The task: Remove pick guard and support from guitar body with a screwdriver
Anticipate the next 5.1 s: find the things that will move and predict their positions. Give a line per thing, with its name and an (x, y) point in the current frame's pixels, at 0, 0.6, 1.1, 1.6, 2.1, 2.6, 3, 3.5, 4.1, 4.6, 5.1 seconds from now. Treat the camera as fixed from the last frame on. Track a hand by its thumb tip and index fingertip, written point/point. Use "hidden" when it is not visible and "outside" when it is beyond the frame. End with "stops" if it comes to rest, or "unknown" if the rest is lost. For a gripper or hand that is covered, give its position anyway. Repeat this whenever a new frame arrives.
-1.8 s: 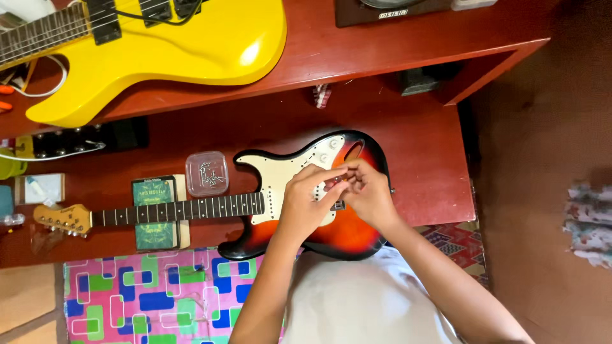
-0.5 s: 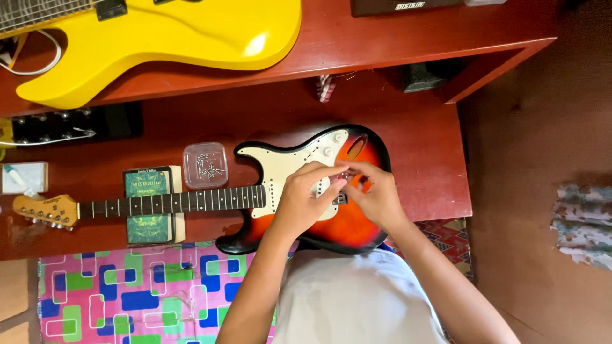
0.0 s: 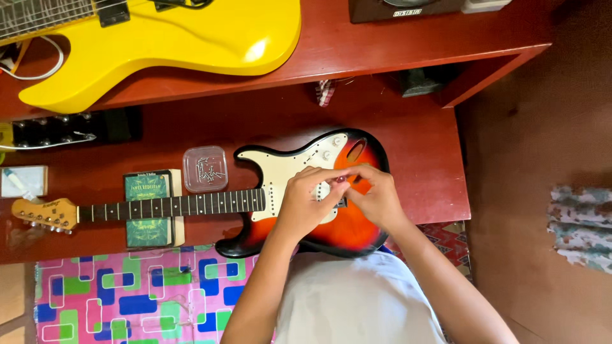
red-handled screwdriver: (340, 180) (338, 176) (342, 171) (340, 173) (342, 170) (340, 175) (337, 177) (335, 184) (346, 192) (334, 191) (348, 191)
left hand: (346, 186)/(350, 175) (339, 183)/(341, 173) (339, 176)/(344, 166) (343, 180)/(347, 167) (340, 176)/(346, 167) (340, 179)/(345, 171) (340, 184)/(341, 176) (342, 189)/(337, 181) (347, 202)/(350, 192) (334, 199)/(337, 189) (352, 198)/(346, 188)
right hand: (341, 187)/(341, 174) (337, 188)/(339, 163) (341, 185)/(339, 159) (333, 186)/(336, 163) (341, 181)/(341, 161) (338, 187)/(339, 172) (339, 189)/(338, 171) (337, 199)/(334, 182) (344, 198)/(348, 177) (338, 199)/(342, 183) (341, 204)/(348, 184)

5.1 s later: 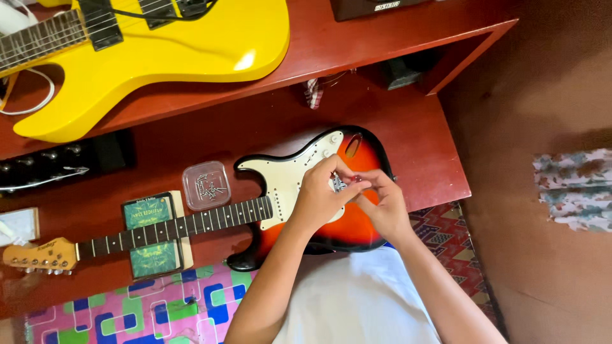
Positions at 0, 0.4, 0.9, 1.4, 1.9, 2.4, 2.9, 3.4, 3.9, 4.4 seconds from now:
red-handled screwdriver: (356, 180) (353, 171) (346, 170) (362, 176) (370, 179) (381, 169) (310, 176) (253, 189) (340, 198) (363, 177)
small metal screw: hidden hidden hidden hidden hidden (334, 181) (250, 189) (202, 187) hidden hidden
left hand: (362, 185)/(355, 177) (356, 177)/(353, 168) (350, 177)/(345, 164) (367, 182)/(365, 167) (339, 189)/(338, 187) (337, 185)/(334, 183) (247, 191)/(245, 189) (201, 188)/(202, 185) (291, 202)/(296, 196) (331, 195)/(332, 194)
right hand: (349, 195)/(354, 174) (353, 188)/(351, 169) (345, 180)/(343, 166) (360, 182)/(358, 173) (358, 184)/(354, 174) (378, 166)/(370, 163) (309, 172)/(300, 176) (248, 186)/(247, 186) (337, 192)/(335, 194) (354, 177)/(356, 179)

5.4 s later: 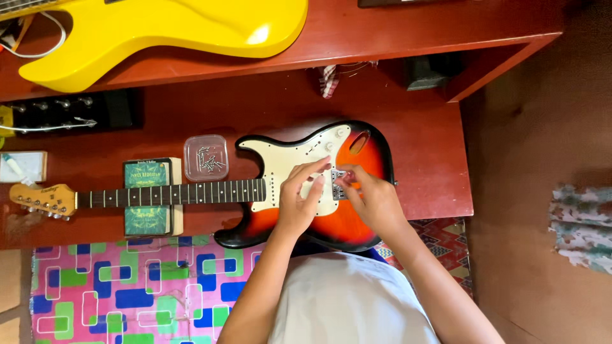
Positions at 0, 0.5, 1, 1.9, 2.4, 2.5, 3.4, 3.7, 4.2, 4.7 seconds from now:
left hand: (323, 177)/(332, 160) (352, 179)/(345, 176) (349, 186)/(352, 176) (348, 185)/(353, 177) (358, 185)/(352, 182) (358, 181)/(345, 177) (353, 187)/(355, 179) (356, 192)/(358, 181) (348, 194)/(350, 186) (352, 193)/(346, 188)
right hand: (340, 185)/(340, 172) (349, 192)/(340, 184) (347, 191)/(344, 180) (347, 188)/(349, 166) (354, 191)/(352, 177) (353, 191)/(350, 181) (351, 192)/(353, 170) (353, 188)/(348, 175) (345, 196)/(346, 169) (347, 195)/(346, 180)

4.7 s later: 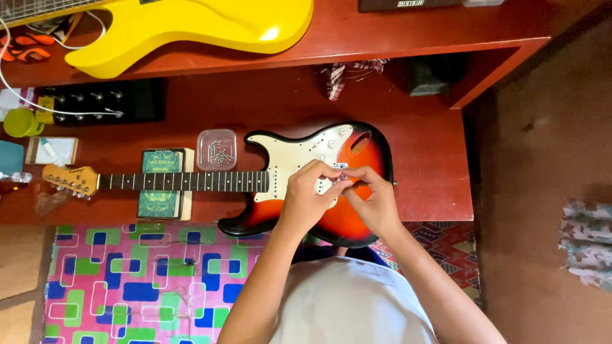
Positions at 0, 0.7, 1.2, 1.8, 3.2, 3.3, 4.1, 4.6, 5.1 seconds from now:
red-handled screwdriver: (343, 178) (340, 178) (341, 180) (333, 173) (336, 171) (338, 171) (331, 171) (350, 170) (350, 172)
left hand: (346, 183)/(341, 178) (341, 185)/(341, 174) (339, 185)/(348, 177) (331, 176)/(334, 170) (339, 176)/(333, 167) (341, 177)/(335, 166) (334, 177)/(329, 167) (337, 171)/(333, 161) (333, 189)/(336, 184)
right hand: (344, 188)/(343, 174) (337, 186)/(342, 165) (344, 189)/(346, 172) (336, 186)/(337, 171) (334, 184)/(332, 166) (341, 183)/(336, 166) (329, 181)/(332, 168) (341, 175)/(341, 161) (340, 173)/(341, 167)

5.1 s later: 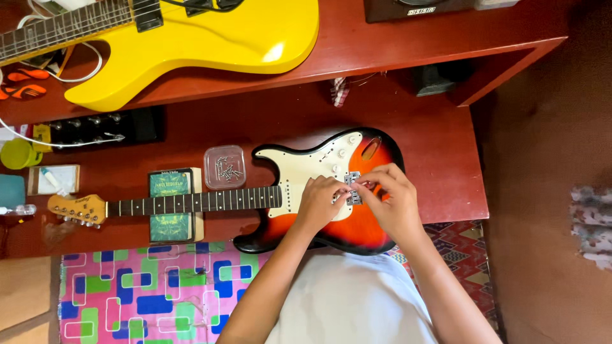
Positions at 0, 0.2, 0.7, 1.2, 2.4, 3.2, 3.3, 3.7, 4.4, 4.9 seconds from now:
red-handled screwdriver: (369, 184) (374, 177) (369, 170) (367, 169) (375, 170) (334, 186) (305, 183) (254, 199) (367, 204) (378, 199)
small metal screw: (345, 190) (346, 190) (348, 194) (346, 193) (347, 188) (240, 177) (231, 174) hidden hidden hidden
left hand: (347, 197)/(349, 191) (347, 197)/(349, 193) (348, 197)/(347, 195) (348, 197)/(346, 195) (349, 194)/(347, 190) (241, 180)/(242, 172) (230, 177)/(228, 173) (217, 166)/(217, 170) (292, 200)/(292, 200) (349, 198)/(352, 189)
right hand: (359, 186)/(359, 179) (365, 180)/(370, 160) (364, 176)/(372, 149) (363, 171)/(359, 159) (364, 174)/(373, 147) (326, 176)/(320, 173) (298, 182)/(293, 177) (245, 202)/(248, 194) (351, 197)/(368, 197) (363, 184)/(369, 195)

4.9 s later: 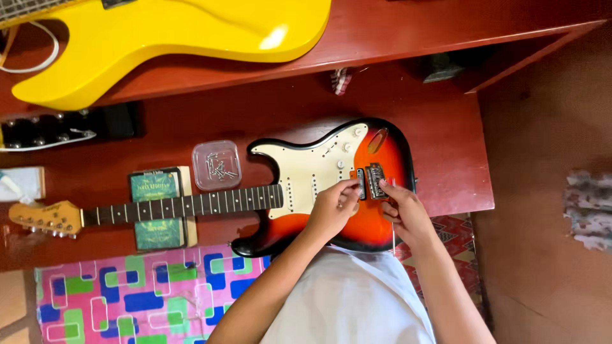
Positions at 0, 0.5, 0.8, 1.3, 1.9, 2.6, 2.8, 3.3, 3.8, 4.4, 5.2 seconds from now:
red-handled screwdriver: (393, 195) (389, 194) (394, 196) (357, 194) (139, 248) (117, 240) (122, 218) (121, 168) (104, 170) (21, 221) (35, 259)
chrome guitar bridge: (375, 182) (367, 187) (364, 187) (324, 205) (114, 247) (98, 236) (102, 214) (108, 173) (92, 178) (60, 182) (60, 182)
small shallow cardboard box: (21, 184) (21, 184) (21, 184) (21, 184) (21, 184) (43, 179) (77, 176) (91, 174) stops
white tube with teal end: (12, 185) (12, 185) (12, 185) (12, 185) (12, 185) (12, 185) (12, 185) (72, 188) outside outside outside
left hand: (360, 194)/(362, 183) (365, 192)/(358, 176) (365, 190)/(354, 176) (328, 214)/(320, 192) (107, 255)/(111, 254) (91, 187)/(88, 185) (115, 182)/(120, 180) (93, 180)/(99, 175) (19, 199)/(19, 199) (2, 247)/outside outside/(3, 279)
right hand: (376, 179)/(382, 191) (367, 195)/(372, 194) (364, 196)/(368, 186) (337, 200)/(350, 175) (123, 254)/(129, 247) (102, 242)/(110, 232) (104, 220)/(113, 209) (116, 177)/(122, 169) (98, 178)/(105, 170) (1, 244)/(13, 232) (26, 271)/(30, 264)

